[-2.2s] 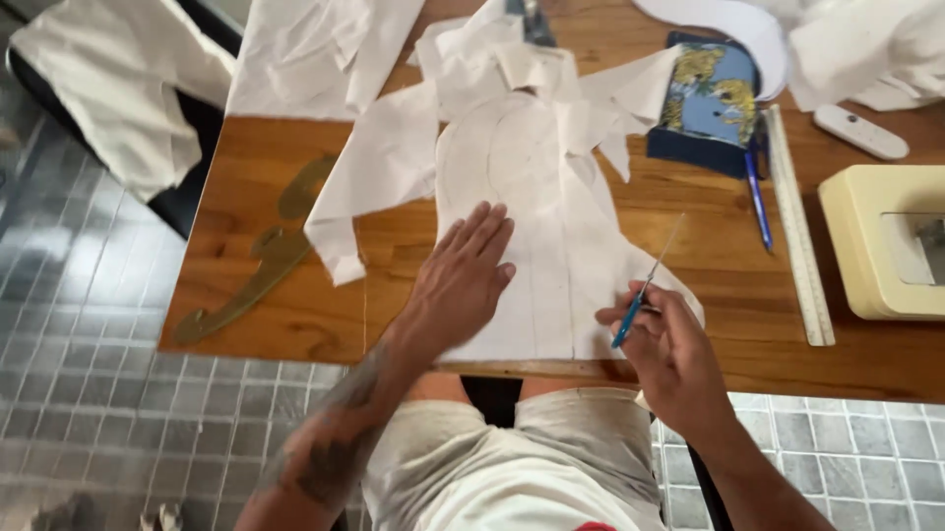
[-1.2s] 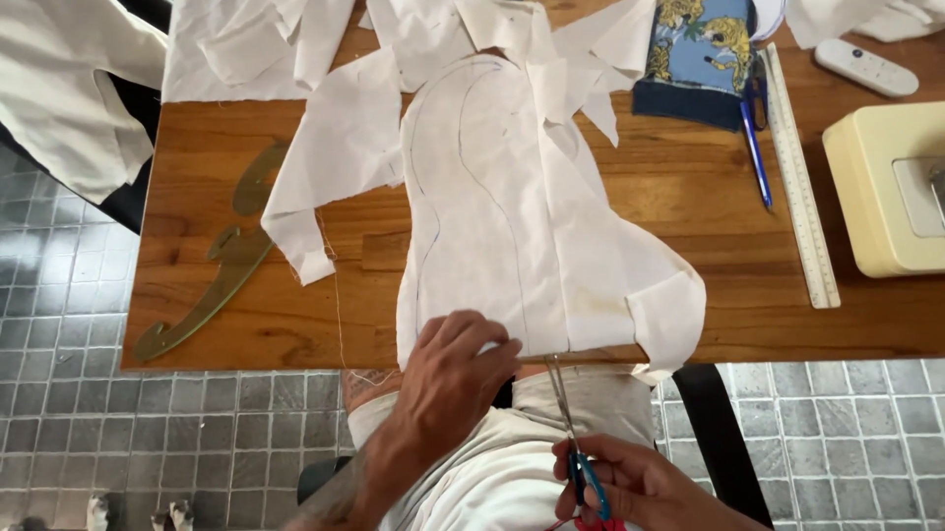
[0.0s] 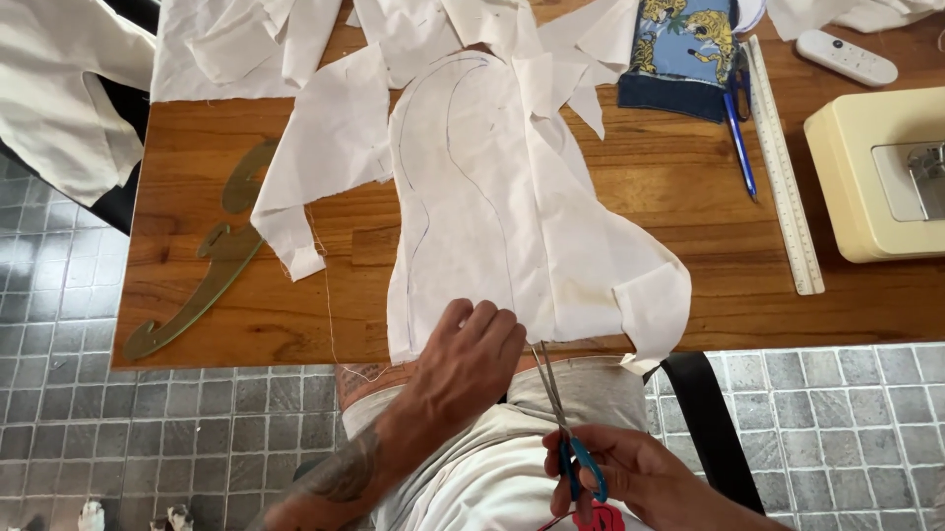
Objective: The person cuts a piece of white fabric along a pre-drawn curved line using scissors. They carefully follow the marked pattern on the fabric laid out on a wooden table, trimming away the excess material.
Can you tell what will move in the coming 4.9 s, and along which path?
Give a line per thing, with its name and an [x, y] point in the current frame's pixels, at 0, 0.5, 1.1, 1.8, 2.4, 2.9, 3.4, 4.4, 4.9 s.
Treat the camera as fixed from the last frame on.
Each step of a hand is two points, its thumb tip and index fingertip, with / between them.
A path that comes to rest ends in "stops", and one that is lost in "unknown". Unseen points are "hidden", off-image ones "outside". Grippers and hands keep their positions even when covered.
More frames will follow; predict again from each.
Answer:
blue-handled scissors: [563, 426] [551, 408] [555, 409] [544, 396] [541, 381] [542, 380] [540, 375] [540, 345] [541, 329]
left hand: [504, 334]/[511, 340] [503, 337]/[508, 337] [521, 338]/[527, 337] [518, 345]/[527, 336] [520, 356]/[527, 339] [516, 352]/[526, 341] [517, 352]/[525, 341] [523, 339]/[527, 339] [521, 325]/[533, 316]
right hand: [583, 471]/[545, 450] [565, 455]/[529, 427] [569, 457]/[536, 428] [547, 440]/[526, 411] [546, 423]/[524, 392] [549, 422]/[524, 388] [544, 420]/[525, 383] [545, 384]/[521, 369] [547, 365]/[522, 354]

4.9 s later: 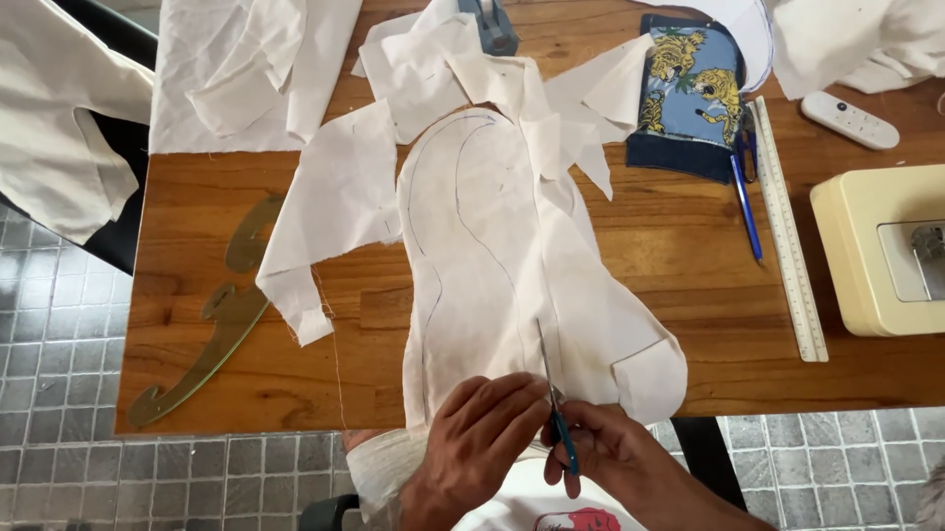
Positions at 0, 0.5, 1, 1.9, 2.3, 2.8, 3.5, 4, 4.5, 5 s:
blue-handled scissors: [554, 403] [551, 389] [553, 395] [551, 382] [551, 369] [549, 357] [552, 363] [560, 371] [567, 382] [554, 382]
left hand: [538, 412]/[548, 401] [537, 423]/[545, 407] [536, 425]/[545, 409] [535, 423]/[544, 410] [537, 422]/[544, 407] [543, 422]/[550, 411] [457, 315]/[436, 332] [499, 332]/[467, 341] [497, 334]/[478, 325] [473, 375]/[430, 339]
right hand: [560, 444]/[534, 425] [570, 423]/[527, 402] [567, 434]/[534, 415] [564, 426]/[531, 396] [557, 410]/[536, 394] [551, 396]/[540, 393] [559, 407]/[543, 397] [573, 413]/[540, 398] [583, 420]/[556, 417] [568, 427]/[537, 413]

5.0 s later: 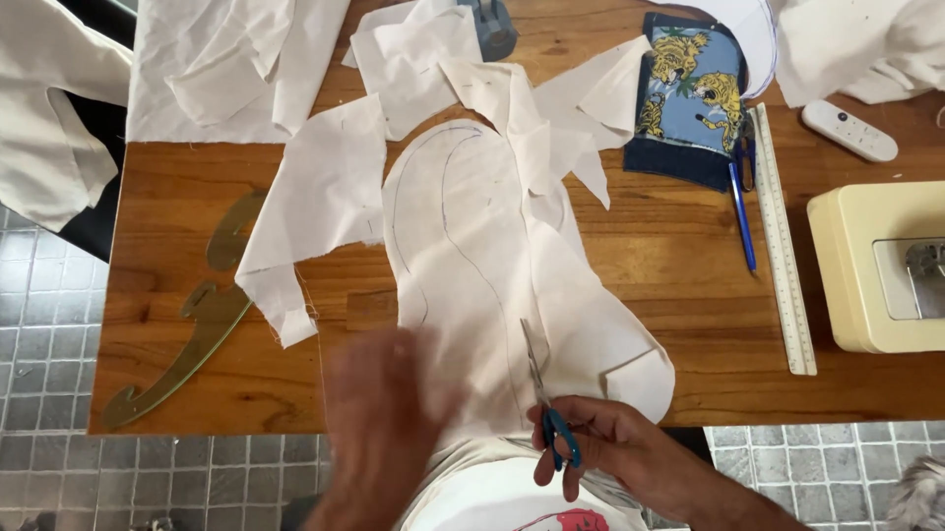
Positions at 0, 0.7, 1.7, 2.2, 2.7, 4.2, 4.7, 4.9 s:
blue-handled scissors: [543, 395] [549, 400] [547, 383] [546, 375] [548, 365] [539, 320] [530, 311] [530, 312]
white fabric with drawn curved pattern: [481, 283] [479, 289] [481, 294] [478, 289] [477, 287] [469, 277] stops
left hand: [461, 385]/[418, 347] [534, 422]/[525, 373] [525, 430]/[516, 433] [522, 433]/[515, 431] [519, 434]/[515, 431] [531, 431]/[512, 436] stops
right hand: [556, 443]/[525, 427] [560, 448]/[534, 431] [555, 430]/[538, 424] [552, 420]/[543, 420] [561, 407]/[541, 401] [563, 352]/[561, 367] [552, 346]/[549, 358] [554, 348]/[549, 356]

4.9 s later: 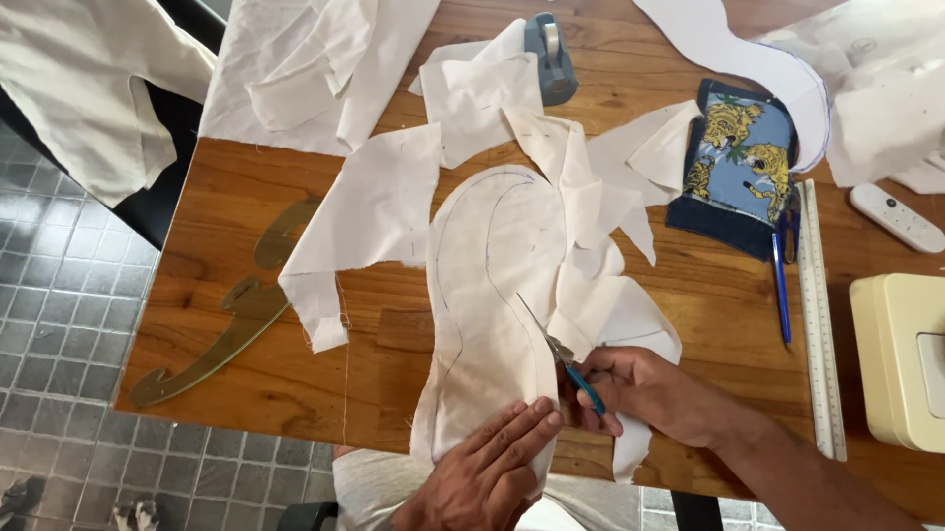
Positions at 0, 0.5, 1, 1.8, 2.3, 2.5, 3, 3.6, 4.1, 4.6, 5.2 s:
blue-handled scissors: [558, 354] [549, 342] [543, 335] [537, 329] [542, 351] [543, 357] [547, 352] [553, 365] [535, 373] [530, 370] [520, 372]
white fabric with drawn curved pattern: [499, 307] [496, 308] [494, 311] [486, 317] [493, 329] [489, 333] [485, 334] [488, 328] [476, 337] [476, 335] [472, 343]
left hand: [544, 478]/[521, 480] [541, 482]/[518, 484] [533, 482]/[518, 487] [526, 490]/[524, 483] [482, 360]/[446, 367] [465, 359]/[446, 378] [485, 343]/[465, 344] [503, 337]/[488, 337] [502, 352]/[489, 335] [503, 356]/[492, 333] [503, 366]/[498, 340]
right hand: [578, 395]/[571, 401] [569, 380]/[569, 392] [564, 364]/[559, 380] [561, 364]/[555, 369] [571, 388]/[545, 370] [573, 401]/[543, 380] [574, 391]/[552, 386] [582, 402]/[546, 395] [562, 408]/[528, 401] [555, 410]/[524, 395] [542, 418]/[517, 399]

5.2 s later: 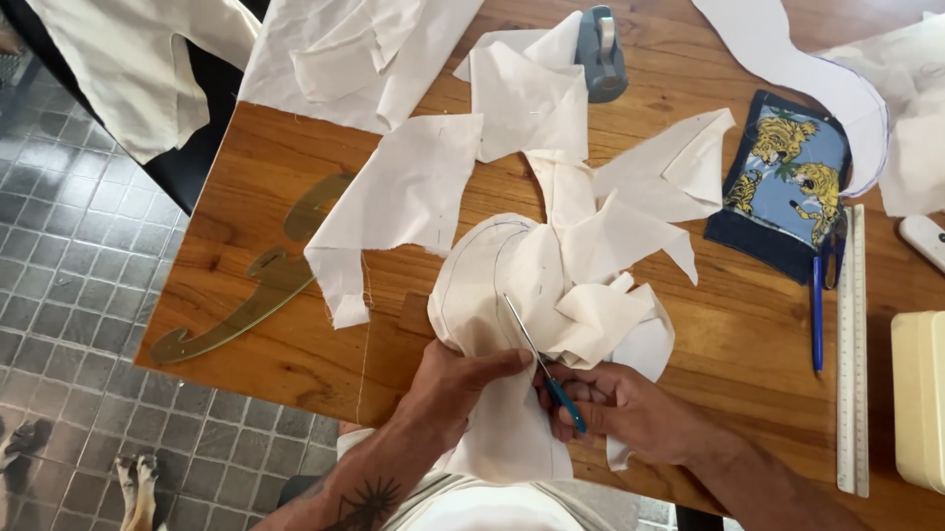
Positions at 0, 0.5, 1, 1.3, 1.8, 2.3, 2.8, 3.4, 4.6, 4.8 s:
blue-handled scissors: [542, 367] [534, 368] [543, 394] [535, 384] [526, 393] [525, 393] [517, 389] [511, 378] [535, 409] [527, 404]
white fabric with drawn curved pattern: [499, 332] [495, 343] [492, 348] [497, 347] [484, 354] [481, 358] [479, 358] [477, 364] [491, 376] [485, 379]
left hand: [531, 359]/[524, 332] [528, 376]/[522, 345] [474, 285]/[468, 286] [506, 339]/[463, 328] [498, 353]/[476, 344] [495, 357]/[484, 348] [499, 360]/[487, 356] [496, 380]/[480, 355] [505, 370]/[498, 343] [501, 378]/[497, 341]
right hand: [562, 415]/[536, 394] [558, 414]/[527, 381] [568, 444]/[539, 409] [550, 430]/[525, 407] [540, 445]/[519, 423] [542, 437]/[523, 444] [531, 432]/[504, 411] [522, 423]/[498, 392] [558, 456]/[528, 412] [549, 451]/[519, 409]

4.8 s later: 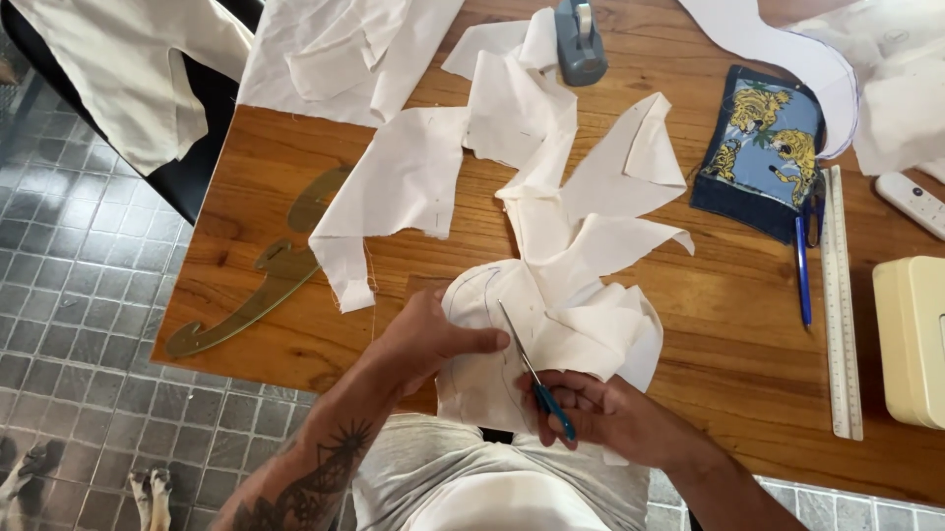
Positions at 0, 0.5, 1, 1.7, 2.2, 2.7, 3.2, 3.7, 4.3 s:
blue-handled scissors: [534, 375] [530, 375] [523, 373] [515, 375] [514, 372] [510, 369] [511, 358] [510, 350] [517, 327]
white fabric with drawn curved pattern: [493, 348] [488, 351] [485, 351] [482, 354] stops
left hand: [508, 344]/[502, 313] [504, 341]/[489, 311] [505, 351]/[499, 320] [495, 369]/[496, 328] [494, 323]/[489, 323] [493, 321]/[486, 334] [500, 322]/[498, 331] [505, 323]/[503, 328] [511, 324]/[506, 330]
right hand: [558, 416]/[527, 381] [560, 407]/[516, 389] [540, 417]/[511, 382] [537, 418]/[502, 387] [530, 419]/[502, 384] [515, 414]/[492, 378] [517, 407]/[492, 372] [517, 401]/[495, 368] [528, 377]/[502, 347]

